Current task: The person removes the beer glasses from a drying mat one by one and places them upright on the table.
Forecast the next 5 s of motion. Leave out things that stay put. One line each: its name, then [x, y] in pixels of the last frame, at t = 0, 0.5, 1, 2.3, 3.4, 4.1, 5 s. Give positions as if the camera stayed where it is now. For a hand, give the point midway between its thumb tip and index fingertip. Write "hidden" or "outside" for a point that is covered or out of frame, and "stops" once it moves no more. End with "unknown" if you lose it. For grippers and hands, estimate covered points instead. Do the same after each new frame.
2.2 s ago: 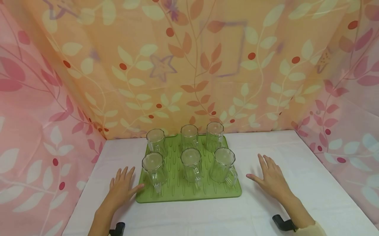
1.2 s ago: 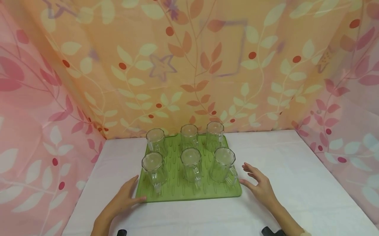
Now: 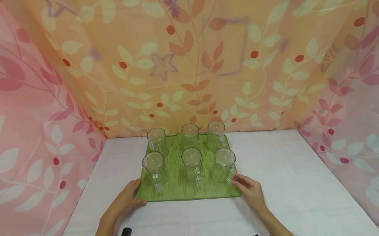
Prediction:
clear glass beer mug: [223, 166] [224, 166] [225, 165] [227, 152] [228, 137] [222, 135] [213, 135]
right hand: [233, 181] [233, 180] [236, 177] [244, 161] [244, 147] [237, 143] [229, 144]

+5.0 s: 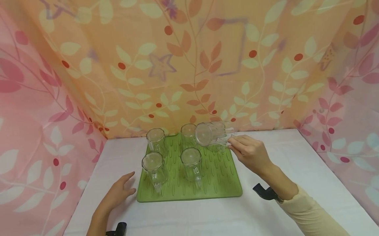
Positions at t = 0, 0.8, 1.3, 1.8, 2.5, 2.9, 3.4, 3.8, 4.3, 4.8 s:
clear glass beer mug: [211, 135] [206, 136] [202, 136] [199, 138] [198, 140] [198, 140] [198, 139] [197, 138] [196, 135] [195, 135]
left hand: [133, 183] [138, 141] [161, 126] [184, 125] [195, 135] [195, 136] [194, 138] [193, 135] [190, 134] [189, 135]
right hand: [227, 144] [221, 146] [217, 146] [212, 149] [209, 151] [209, 151] [207, 152] [207, 151] [211, 144] [216, 137]

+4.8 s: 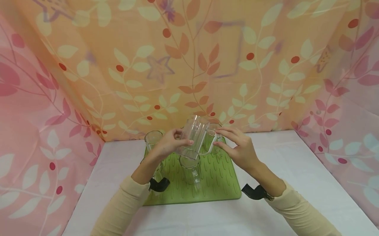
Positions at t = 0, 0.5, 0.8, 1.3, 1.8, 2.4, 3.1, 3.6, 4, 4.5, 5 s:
clear glass beer mug: [194, 137] [193, 137] [193, 138] [193, 138] [194, 139] [195, 139] [195, 139] [195, 139] [196, 137] [203, 129] [216, 118]
left hand: [187, 137] [187, 138] [188, 139] [188, 142] [190, 144] [191, 144] [190, 144] [191, 144] [191, 142] [190, 143] [181, 146]
right hand: [215, 139] [219, 137] [219, 137] [217, 138] [215, 138] [216, 138] [215, 138] [216, 137] [217, 136] [224, 130] [235, 121]

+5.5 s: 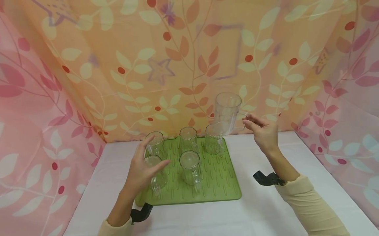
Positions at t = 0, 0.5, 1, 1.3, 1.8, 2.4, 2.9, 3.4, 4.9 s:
clear glass beer mug: [226, 113] [236, 113] [241, 115] [242, 119] [242, 126] [242, 132] stops
left hand: [160, 150] [138, 156] [127, 167] [129, 176] [139, 187] [142, 195] stops
right hand: [244, 118] [253, 117] [255, 121] [255, 125] [251, 133] [249, 138] [249, 139] [247, 140] [226, 163]

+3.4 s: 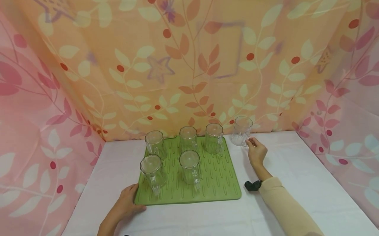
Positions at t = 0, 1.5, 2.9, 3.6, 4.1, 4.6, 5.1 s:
right hand: [248, 140] [226, 163] [195, 185] [194, 185] [195, 185] [200, 179] [207, 174]

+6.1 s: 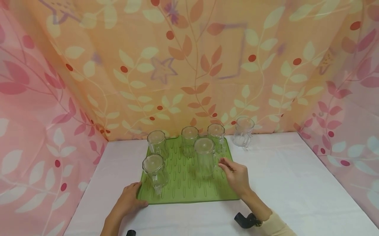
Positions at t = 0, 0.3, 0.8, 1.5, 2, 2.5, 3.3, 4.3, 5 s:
clear glass beer mug: [205, 157] [207, 153] [208, 149] [208, 148] [207, 147] [207, 146] [206, 141] [203, 139] [201, 140]
right hand: [219, 163] [221, 159] [223, 157] [223, 155] [223, 155] [223, 154] [222, 149] [219, 149] [217, 151]

